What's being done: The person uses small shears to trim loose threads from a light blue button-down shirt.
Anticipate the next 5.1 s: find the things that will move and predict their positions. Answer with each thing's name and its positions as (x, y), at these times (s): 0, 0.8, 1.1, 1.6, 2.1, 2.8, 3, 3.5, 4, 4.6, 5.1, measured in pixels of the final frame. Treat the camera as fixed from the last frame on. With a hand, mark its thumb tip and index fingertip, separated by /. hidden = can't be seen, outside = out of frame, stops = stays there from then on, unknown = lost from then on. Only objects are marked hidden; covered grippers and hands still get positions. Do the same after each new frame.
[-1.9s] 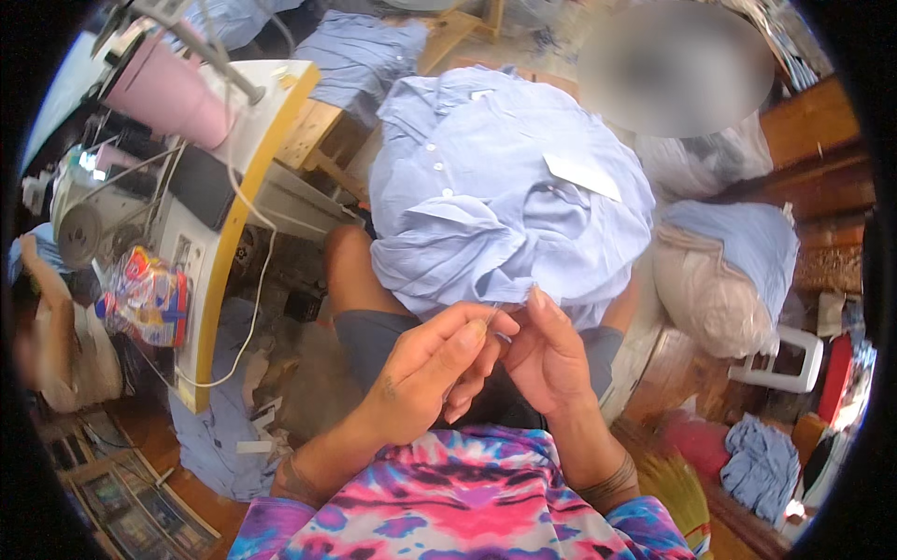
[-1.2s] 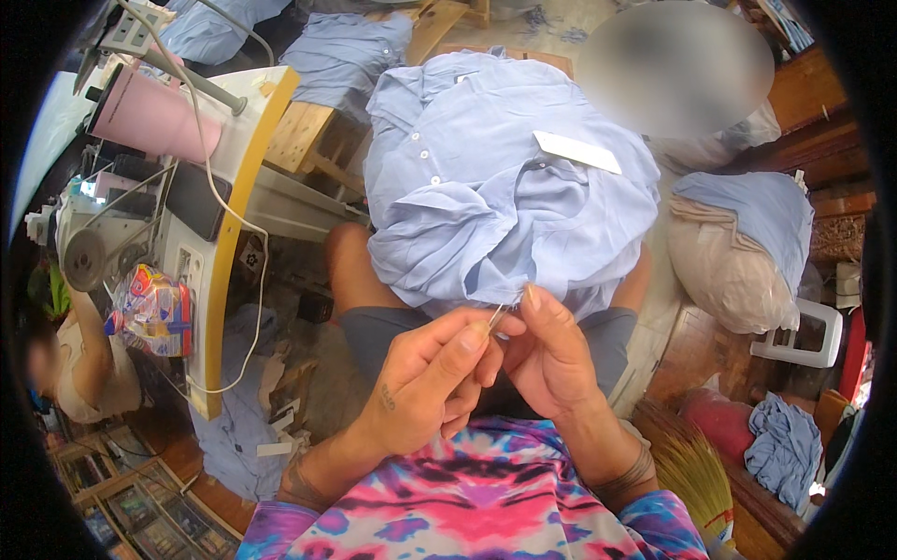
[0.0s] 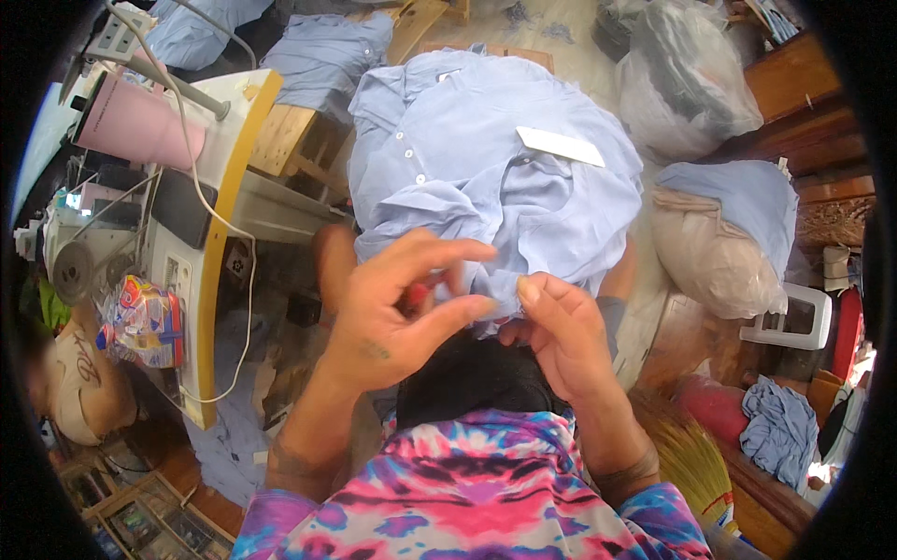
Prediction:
small red-handled thread shears: (419, 293) (438, 306) (438, 313) (437, 335) (419, 294) (441, 304) (445, 302) (427, 304) (433, 300) (421, 288) (418, 288)
light blue button-down shirt with white tag: (493, 192) (496, 182) (495, 183) (480, 187) (473, 188) (469, 181) (471, 180) (470, 181) (463, 181) stops
left hand: (482, 308)/(471, 262) (497, 289)/(493, 274) (488, 284)/(486, 271) (467, 302)/(469, 286) (468, 300)/(470, 285) (456, 318)/(464, 288) (452, 315)/(463, 293) (435, 310)/(454, 299) (439, 308)/(457, 303) (436, 297)/(445, 293) (450, 280)/(446, 277)
right hand: (530, 280)/(507, 297) (508, 323)/(512, 290) (506, 317)/(513, 286) (497, 319)/(500, 295) (508, 292)/(495, 284) (490, 286)/(482, 275) (490, 286)/(482, 275) (478, 285)/(473, 273) (473, 286)/(469, 272) (467, 290)/(467, 275) (477, 282)/(468, 280)

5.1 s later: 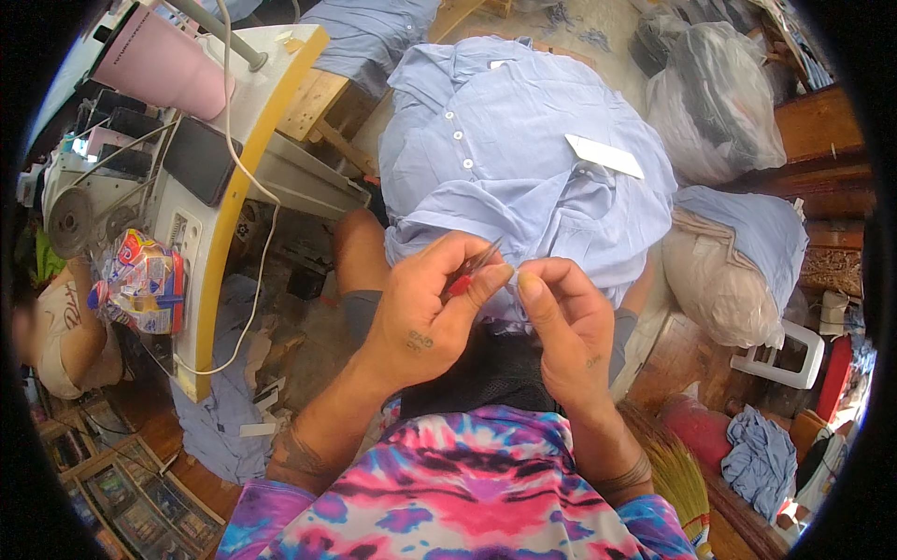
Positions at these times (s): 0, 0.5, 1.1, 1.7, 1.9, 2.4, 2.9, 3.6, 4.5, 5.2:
small red-handled thread shears: (464, 279) (459, 260) (487, 287) (481, 281) (475, 279) (477, 271) (472, 269) (466, 276) (403, 246) (481, 282)
left hand: (501, 274)/(493, 270) (492, 260)/(498, 275) (481, 297)/(502, 302) (484, 289)/(493, 299) (485, 284)/(481, 289) (462, 273)/(479, 304) (459, 274)/(487, 302) (469, 284)/(481, 284) (446, 237)/(455, 245) (493, 292)/(498, 275)
right hand: (529, 280)/(517, 277) (525, 290)/(518, 275) (534, 271)/(519, 270) (518, 268)/(503, 266) (514, 262)/(498, 262) (511, 260)/(498, 264) (514, 262)/(499, 270) (503, 262)/(488, 261) (525, 268)/(516, 266) (527, 257)/(513, 262)

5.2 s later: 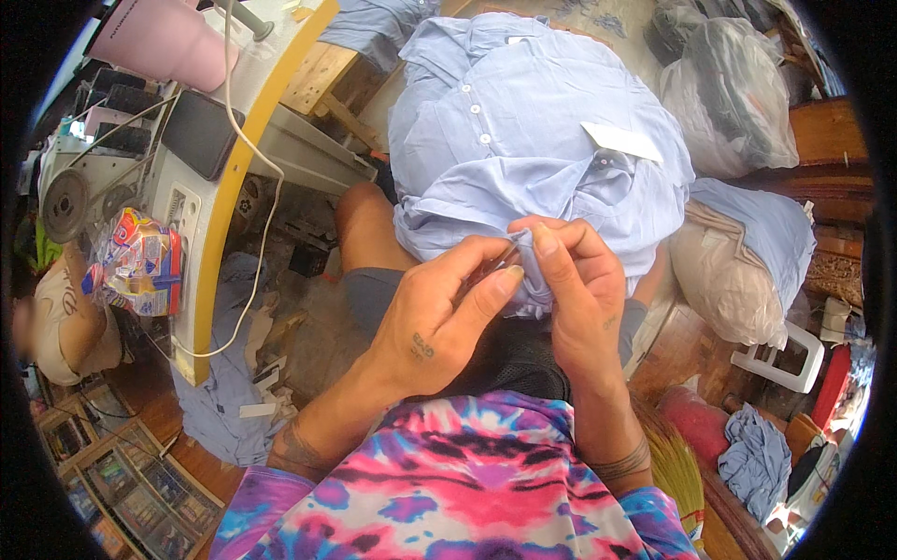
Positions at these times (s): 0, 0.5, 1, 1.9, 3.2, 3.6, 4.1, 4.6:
small red-handled thread shears: (498, 263) (488, 264) (489, 262) (438, 284) (497, 260) (494, 259) (472, 260) (460, 255)
left hand: (511, 275)/(514, 257) (503, 273)/(511, 261) (498, 270)/(510, 264) (485, 268)/(484, 264) (492, 273)/(503, 259) (489, 271)/(498, 271) (484, 268)/(482, 270) (509, 249)/(497, 237)
right hand: (547, 239)/(532, 244) (540, 240)/(525, 244) (538, 242)/(523, 244) (526, 240)/(517, 240) (534, 260)/(526, 250) (529, 256)/(520, 247) (517, 257)/(512, 244) (531, 261)/(529, 254)

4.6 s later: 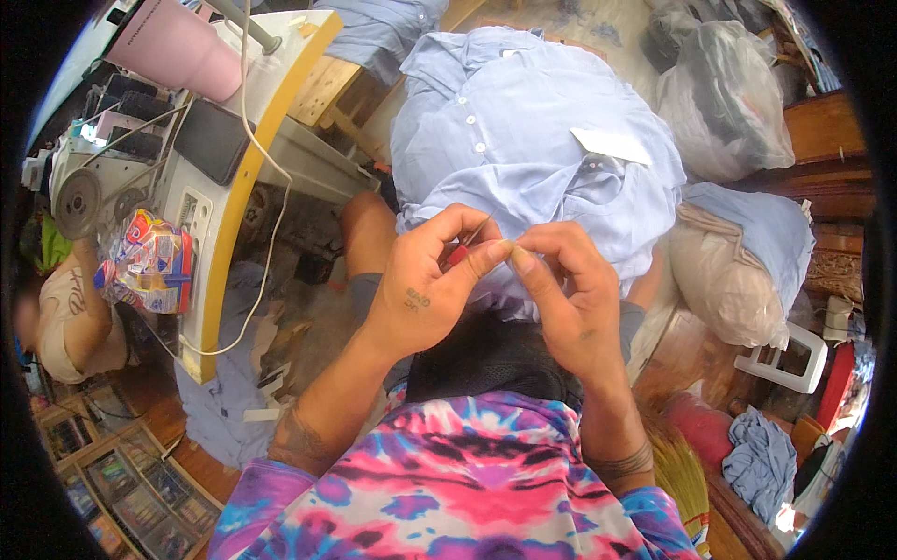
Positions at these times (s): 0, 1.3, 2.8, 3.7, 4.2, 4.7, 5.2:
small red-handled thread shears: (457, 255) (367, 155) (547, 274) (570, 300) (584, 310) stops
light blue button-down shirt with white tag: (534, 161) (574, 176) (589, 185) (575, 190) stops
left hand: (503, 249)/(492, 238) (414, 140)/(421, 187) (579, 277)/(596, 265) (567, 301)/(575, 307) (580, 307)/(591, 324) (578, 310)/(588, 324) (576, 307)/(584, 316)
right hand: (524, 260)/(522, 253) (499, 298)/(515, 270) (629, 285)/(631, 281) (605, 297)/(599, 275) (606, 307)/(603, 294) (608, 301)/(603, 294) (621, 289)/(606, 289)

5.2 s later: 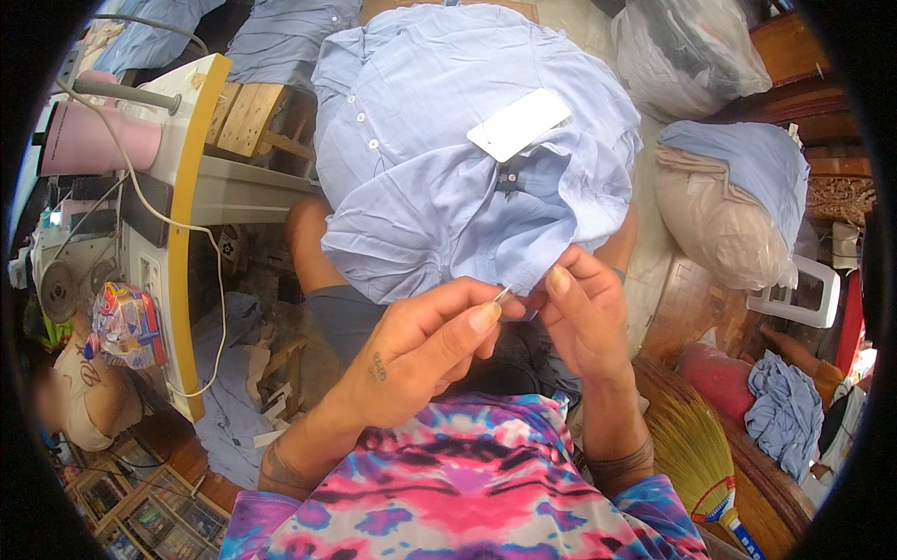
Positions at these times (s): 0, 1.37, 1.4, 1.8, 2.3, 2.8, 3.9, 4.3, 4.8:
small red-handled thread shears: (498, 300) (456, 292) (456, 292) (449, 293) (446, 290) (463, 267) (479, 251) (492, 253) (489, 254)
light blue button-down shirt with white tag: (474, 164) (474, 149) (473, 149) (472, 149) (473, 149) (472, 149) (464, 148) (458, 148) (456, 148)
left hand: (483, 308)/(512, 310) (478, 300)/(479, 243) (476, 300)/(478, 243) (468, 300)/(472, 245) (471, 295)/(474, 240) (467, 277)/(476, 262) (463, 250)/(495, 274) (474, 258)/(513, 281) (473, 264)/(515, 275)
right hand: (551, 272)/(536, 273) (507, 266)/(504, 248) (507, 265)/(505, 248) (506, 265)/(501, 245) (505, 264)/(500, 245) (504, 263)/(497, 248) (535, 244)/(516, 225) stops

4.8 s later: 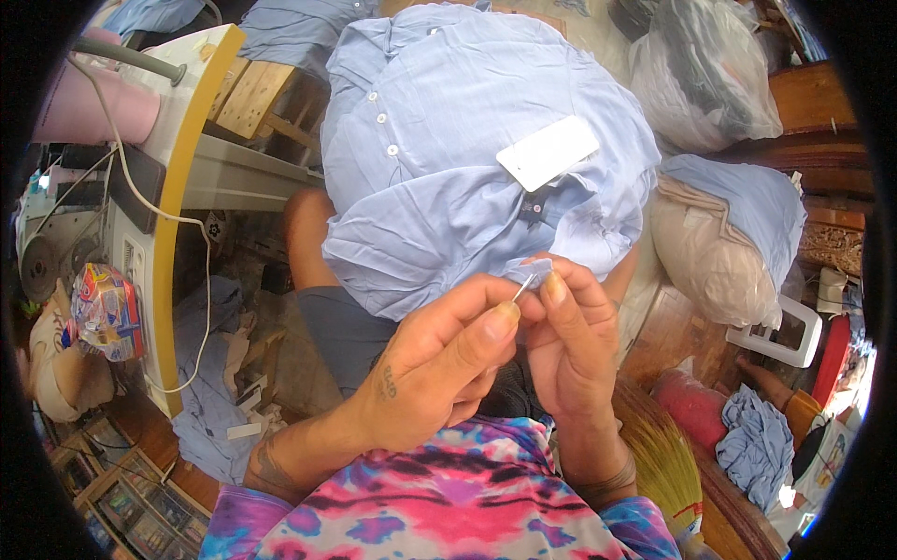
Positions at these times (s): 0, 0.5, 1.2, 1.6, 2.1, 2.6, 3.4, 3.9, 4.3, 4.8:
small red-handled thread shears: (516, 294) (511, 289) (426, 314) (434, 305) (423, 328) (457, 350) (506, 335) (504, 338) (501, 335) (488, 308)
left hand: (502, 306)/(536, 316) (494, 291)/(532, 315) (499, 306)/(493, 287) (492, 314)/(491, 305) (498, 338)/(498, 306) (500, 338)/(510, 324) (497, 349)/(523, 342) (497, 354)/(519, 335) (495, 356)/(511, 337) (479, 323)/(501, 324)
right hand: (559, 291)/(543, 264) (556, 285)/(538, 259) (539, 306)/(546, 297) (557, 331)/(573, 317) (558, 315)/(529, 310) (552, 310)/(526, 327) (555, 297)/(533, 315) (553, 297)/(528, 316) (545, 304)/(525, 316) (528, 311)/(509, 315)

